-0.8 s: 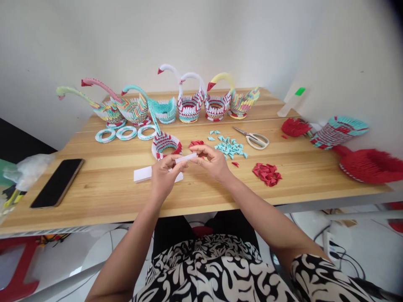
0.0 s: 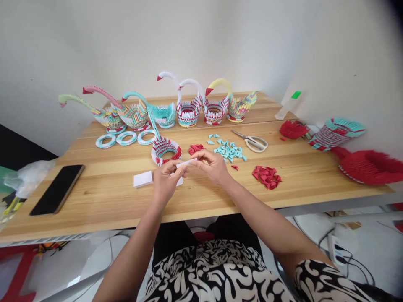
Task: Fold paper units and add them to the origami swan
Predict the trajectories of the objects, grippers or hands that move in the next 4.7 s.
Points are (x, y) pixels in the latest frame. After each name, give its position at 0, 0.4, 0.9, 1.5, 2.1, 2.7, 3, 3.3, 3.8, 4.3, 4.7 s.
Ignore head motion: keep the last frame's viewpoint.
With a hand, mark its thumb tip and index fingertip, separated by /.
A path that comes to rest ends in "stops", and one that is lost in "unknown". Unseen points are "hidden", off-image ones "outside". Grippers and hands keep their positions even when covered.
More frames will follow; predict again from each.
left hand: (186, 165)/(186, 165) (189, 166)/(187, 168) (188, 165)/(185, 169) (177, 162)/(177, 166) (179, 165)/(180, 174) (181, 168)/(184, 172) (181, 167)/(185, 170) (181, 168)/(185, 171) (185, 170)/(183, 167) (181, 168)/(181, 170) (185, 168)/(183, 169)
right hand: (190, 162)/(191, 160) (190, 162)/(191, 163) (189, 163)/(187, 159) (187, 165)/(184, 157) (192, 162)/(186, 154) (184, 164)/(186, 165) (183, 165)/(187, 167) (183, 165)/(189, 166) (185, 164)/(186, 163) stops

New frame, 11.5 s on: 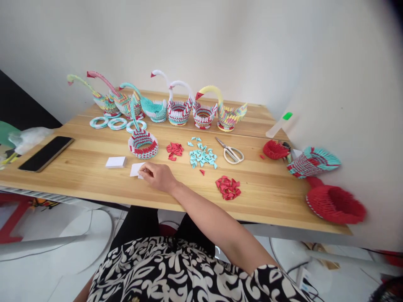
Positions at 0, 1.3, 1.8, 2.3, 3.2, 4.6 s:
small white folding paper: hidden hidden hidden (153, 159) (155, 156) (151, 146)
right hand: (140, 173)/(141, 174) (140, 174)/(141, 174) (142, 171)/(142, 172) (153, 155)/(154, 157) (157, 152)/(158, 155) (157, 152)/(150, 149)

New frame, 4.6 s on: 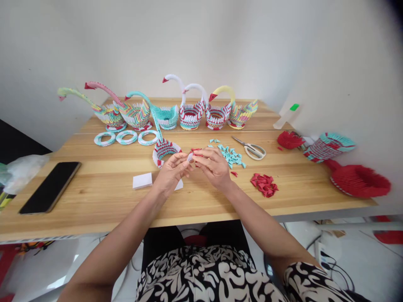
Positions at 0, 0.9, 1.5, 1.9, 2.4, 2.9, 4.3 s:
small white folding paper: (190, 157) (189, 161) (189, 159) (189, 159) (190, 159) (193, 165) (188, 166)
left hand: (190, 163)/(187, 157) (189, 163)/(188, 169) (189, 164)/(191, 168) (188, 164)/(191, 168) (193, 164)/(188, 167) (196, 165)/(191, 167) (189, 162)/(186, 166)

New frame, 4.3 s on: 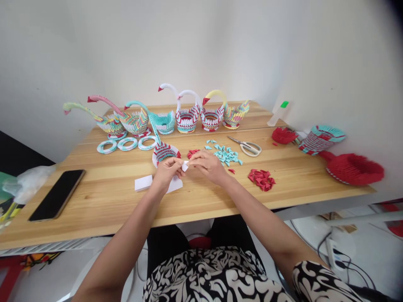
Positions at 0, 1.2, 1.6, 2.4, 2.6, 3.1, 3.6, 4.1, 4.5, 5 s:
small white folding paper: (185, 165) (191, 159) (189, 158) (197, 164) (197, 163) (195, 161) (191, 158) (192, 161) (192, 159) (195, 162)
left hand: (186, 161)/(184, 165) (191, 163)/(191, 169) (188, 164)/(189, 166) (196, 167)/(193, 172) (196, 165)/(193, 173) (195, 168)/(193, 173) (190, 162)/(190, 168) (194, 164)/(193, 169) (193, 163)/(192, 169) (196, 168)/(195, 174)
right hand: (194, 163)/(188, 165) (193, 159)/(196, 162) (193, 160)/(195, 164) (194, 160)/(197, 163) (194, 159)/(198, 163) (192, 163)/(193, 163) (196, 158)/(196, 161) (195, 160)/(198, 162) (195, 158)/(193, 161) (194, 161)/(194, 163)

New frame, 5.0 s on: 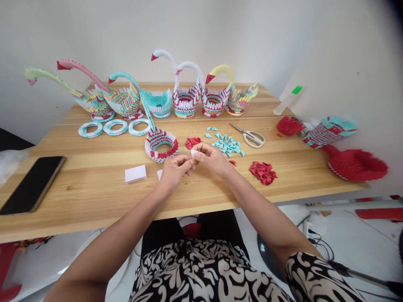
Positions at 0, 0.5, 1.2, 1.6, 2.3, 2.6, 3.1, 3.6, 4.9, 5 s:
small white folding paper: (195, 154) (193, 151) (189, 155) (189, 156) (187, 157) (188, 160) (189, 157) (189, 156) (195, 160) (194, 161)
left hand: (196, 160)/(194, 166) (192, 156)/(192, 161) (190, 154)/(189, 158) (191, 154)/(189, 159) (191, 154)/(185, 162) (192, 157)/(186, 163) (191, 158)/(189, 162) (193, 160)/(193, 160) (194, 163)/(194, 166) (195, 162)/(194, 167)

